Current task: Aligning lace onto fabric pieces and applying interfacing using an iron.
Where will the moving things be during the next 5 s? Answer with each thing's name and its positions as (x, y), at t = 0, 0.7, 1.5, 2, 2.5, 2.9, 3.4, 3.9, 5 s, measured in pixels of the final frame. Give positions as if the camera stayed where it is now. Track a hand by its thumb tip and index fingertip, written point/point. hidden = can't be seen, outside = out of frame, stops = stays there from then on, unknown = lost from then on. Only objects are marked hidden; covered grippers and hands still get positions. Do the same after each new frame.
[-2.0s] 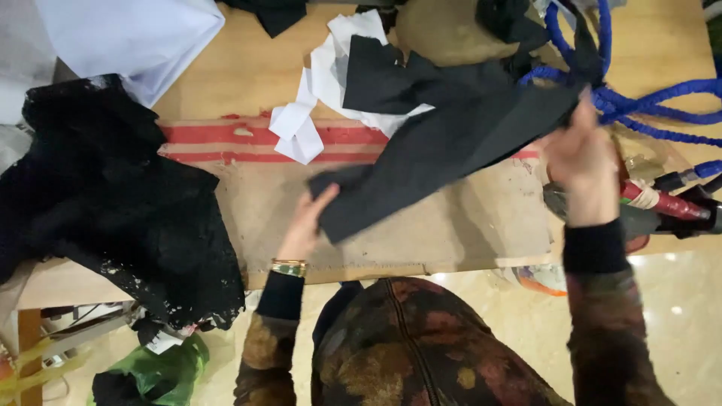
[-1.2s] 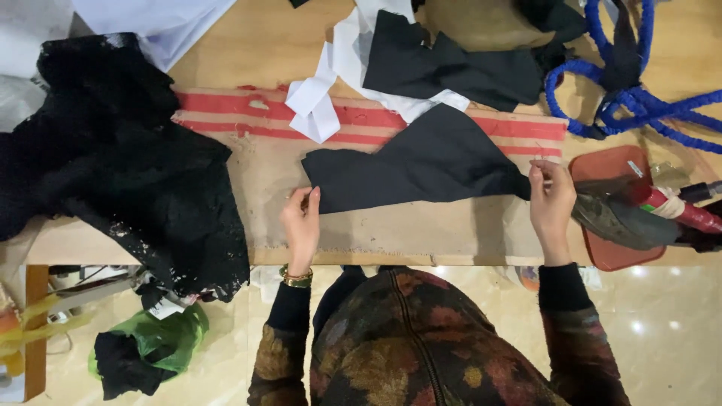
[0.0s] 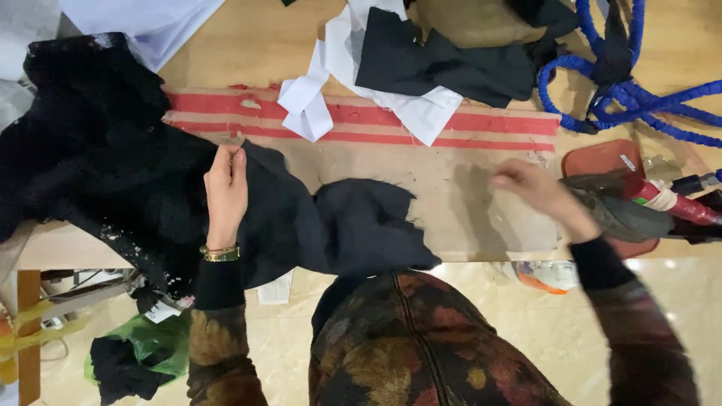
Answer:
large black fabric panel: (310, 220) (397, 202) (377, 196) (368, 189) (387, 190) (374, 169) (378, 169) (388, 171) (388, 154)
white interfacing strip: (306, 104) (306, 104) (306, 104) (297, 52) (301, 28) stops
white interfacing sheet: (372, 85) (372, 85) (369, 67) (335, 32) stops
left hand: (237, 153)/(242, 158) (298, 132)/(299, 130) (273, 183)/(249, 175) (275, 187)/(269, 190) (271, 171)/(267, 177) (268, 149)/(263, 152) (265, 155)/(243, 145) (300, 117)/(287, 113) (206, 203)/(187, 192)
right hand: (490, 182)/(489, 180) (507, 149)/(514, 145) (410, 79)/(416, 74) (323, 53)/(316, 45) (338, 98)/(341, 102) (361, 51)/(360, 57) (420, 147)/(422, 125) (486, 123)/(491, 121) (447, 157)/(459, 129)

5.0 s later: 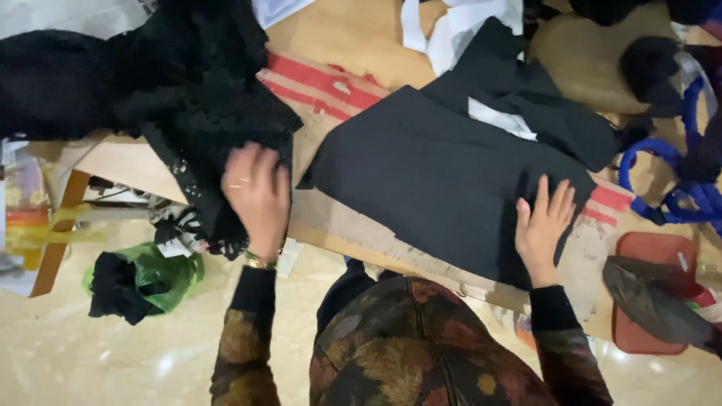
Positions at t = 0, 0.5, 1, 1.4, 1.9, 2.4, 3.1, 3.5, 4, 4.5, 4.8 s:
black lace garment: (197, 107) (201, 108) (248, 153) (276, 159) (276, 159) (279, 153) (281, 157) (284, 158) (279, 157) (277, 158) (294, 161)
left hand: (286, 171)/(276, 156) (218, 141)/(211, 138) (454, 291)/(456, 276) (410, 211)/(411, 204) (350, 159)/(346, 138) (346, 127)/(342, 127) (327, 153)/(320, 151) (311, 177)/(314, 175) (310, 176)/(319, 169) (304, 171)/(309, 172) (307, 130)/(309, 128)
right hand: (520, 201)/(542, 179) (468, 195)/(477, 170) (530, 191)/(475, 175) (588, 235)/(567, 217) (531, 225)/(544, 209) (566, 195)/(578, 193) (576, 231)/(587, 231) (557, 273)/(555, 269) (560, 274)/(558, 265) (581, 277)/(582, 274) (647, 247)/(656, 252)

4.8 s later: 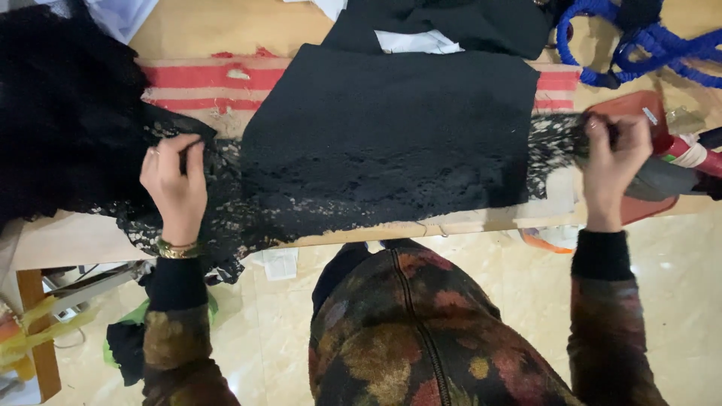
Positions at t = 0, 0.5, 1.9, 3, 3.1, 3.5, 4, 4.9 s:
black lace garment: (197, 180) (184, 144) (193, 189) (191, 175) (190, 171) (196, 173) stops
left hand: (195, 142)/(195, 139) (100, 168)/(104, 169) (71, 174)/(81, 156) (235, 137)/(205, 112) (237, 158)/(213, 136) (223, 200)/(197, 173) (252, 214)/(242, 188) (352, 202)/(334, 189)
right hand: (596, 122)/(606, 123) (645, 122)/(639, 132) (599, 147)/(606, 145) (519, 123)/(529, 110) (521, 126)/(533, 109) (519, 124)/(531, 105) (525, 118)/(534, 103) outside

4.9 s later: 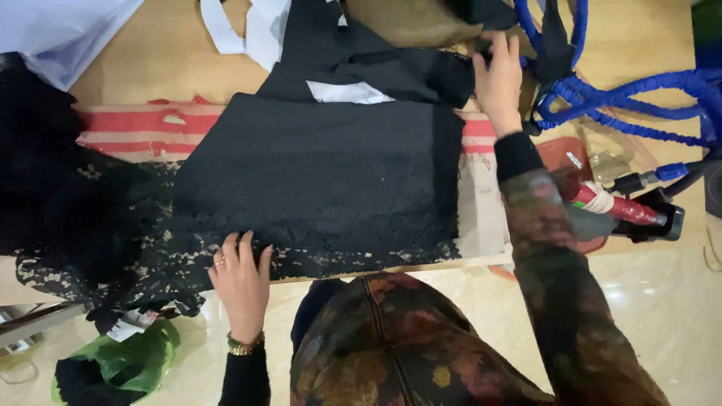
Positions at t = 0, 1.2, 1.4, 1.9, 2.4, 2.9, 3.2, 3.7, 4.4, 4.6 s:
black lace garment: (141, 220) (141, 220) (141, 220) (141, 220) (141, 220) (119, 218) (113, 218) (78, 240) (68, 246) (68, 246)
narrow black fabric strip: (485, 47) (404, 193) (368, 201) (307, 212) (243, 371) (142, 348) outside outside (197, 289) (180, 294)
left hand: (269, 247)/(249, 235) (345, 214)/(351, 202) (293, 214)/(296, 206) (220, 199)/(217, 193) (182, 404)/(180, 386) (65, 393)/(72, 381) outside outside (218, 285)/(204, 263) (193, 282)/(174, 274)
right hand: (478, 55)/(483, 42) (448, 153)/(429, 145) (449, 177)/(442, 158) (406, 198)/(405, 181) (377, 225)/(367, 225) (423, 161)/(430, 152) (411, 186)/(420, 182) (301, 319)/(304, 309) (249, 219)/(246, 212) (224, 205)/(225, 199)

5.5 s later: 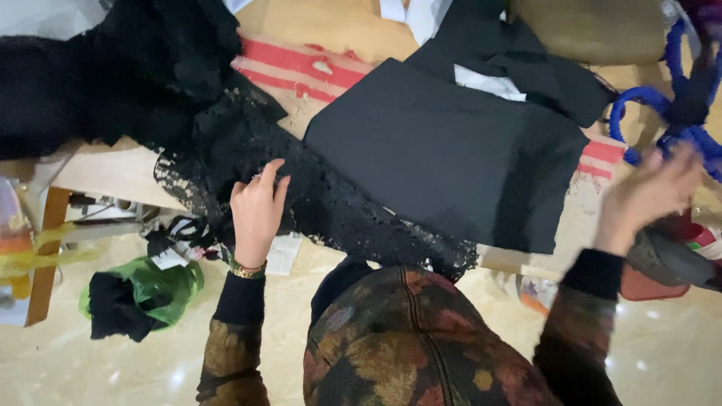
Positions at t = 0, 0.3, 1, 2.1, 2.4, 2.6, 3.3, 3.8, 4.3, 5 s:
black lace garment: (226, 147) (226, 136) (227, 136) (239, 143) (243, 135) (242, 139) (240, 134) (238, 135) (231, 135) (232, 137)
narrow black fabric strip: (271, 197) (270, 182) (270, 189) (273, 194) (279, 192) (280, 193) (284, 194) (283, 196) (285, 193) (308, 195)
left hand: (283, 176)/(277, 161) (275, 164)/(270, 153) (265, 159)/(263, 151) (273, 159)/(272, 145) (278, 159)/(273, 141) (278, 157)/(271, 135) (284, 156)/(274, 134) (285, 159)/(274, 135) (285, 158)/(274, 133) (319, 162)/(311, 135)
right hand: (630, 154)/(642, 152) (450, 244)/(447, 234) (440, 254)/(447, 253) (535, 173)/(554, 175) (540, 161)/(552, 147) (547, 176)/(557, 167) (551, 206)/(568, 169) (568, 209)/(569, 193) (559, 229)/(561, 219) (546, 171)/(557, 159)

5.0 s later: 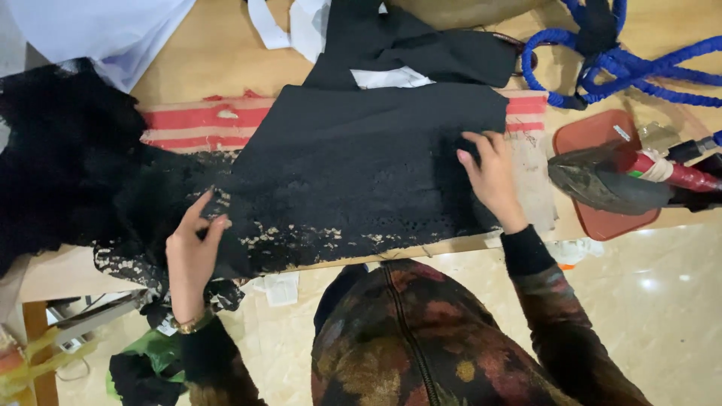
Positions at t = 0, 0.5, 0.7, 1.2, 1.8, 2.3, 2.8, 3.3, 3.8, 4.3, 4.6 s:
narrow black fabric strip: (226, 250) (302, 251) (304, 249) (303, 251) stops
left hand: (226, 217)/(211, 193) (315, 218)/(318, 191) (313, 218)/(314, 195) (307, 222)/(306, 198) (306, 223)/(305, 200) (302, 223)/(291, 191) stops
right hand: (460, 149)/(466, 135) (431, 151)/(434, 150) (436, 147)/(439, 148) (451, 125)/(450, 124) (380, 154)/(385, 158) (411, 113)/(410, 100) (299, 131)/(293, 124) (289, 167)/(287, 157) (286, 170)/(289, 169) (277, 173)/(285, 186) (342, 105)/(335, 101)

